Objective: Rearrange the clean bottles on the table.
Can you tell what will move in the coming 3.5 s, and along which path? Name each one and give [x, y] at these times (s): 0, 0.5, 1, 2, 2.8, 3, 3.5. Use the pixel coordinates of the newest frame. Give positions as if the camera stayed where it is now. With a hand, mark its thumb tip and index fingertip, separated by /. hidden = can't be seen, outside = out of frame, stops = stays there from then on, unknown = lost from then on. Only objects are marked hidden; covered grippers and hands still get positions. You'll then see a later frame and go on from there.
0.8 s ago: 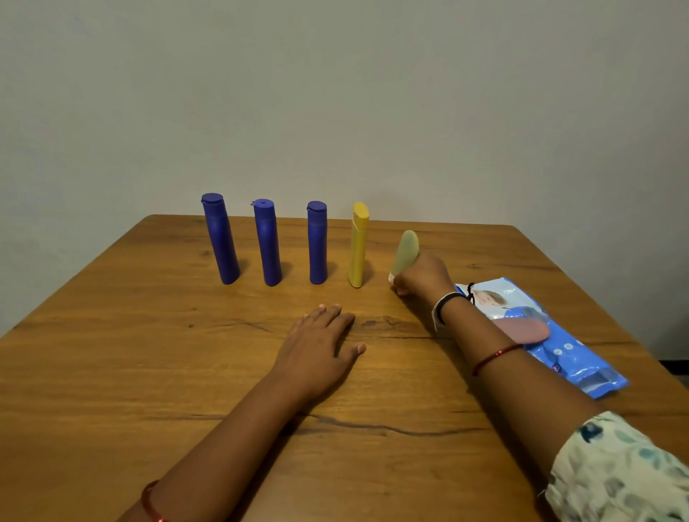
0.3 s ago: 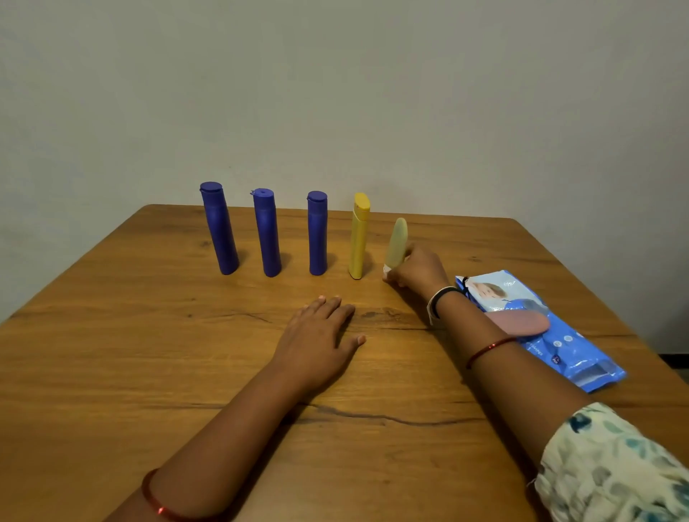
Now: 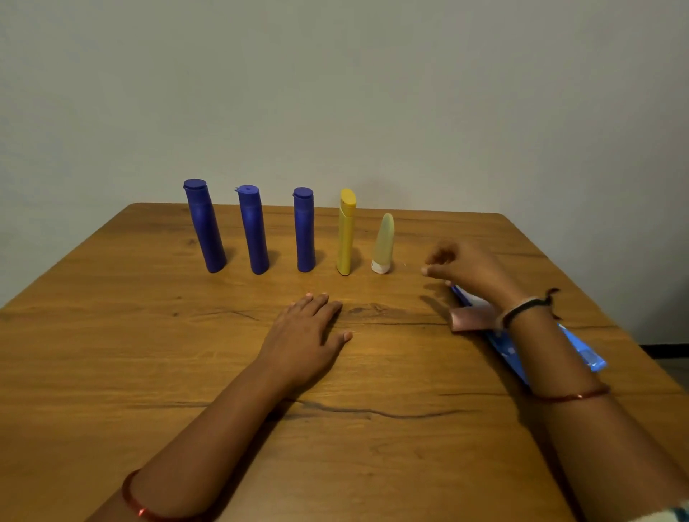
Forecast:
pink squeeze bottle: [480, 319] [497, 325] [470, 284] [417, 246] stops
blue wet wipes pack: [522, 336] [522, 336] [522, 336] [522, 336] [546, 342] [549, 337] [566, 327]
right hand: [421, 272]/[426, 262] [485, 330]/[467, 305] [452, 288]/[452, 268] [410, 244]/[414, 223] [468, 290]/[467, 270] [467, 291]/[466, 276] [484, 280]/[483, 267]

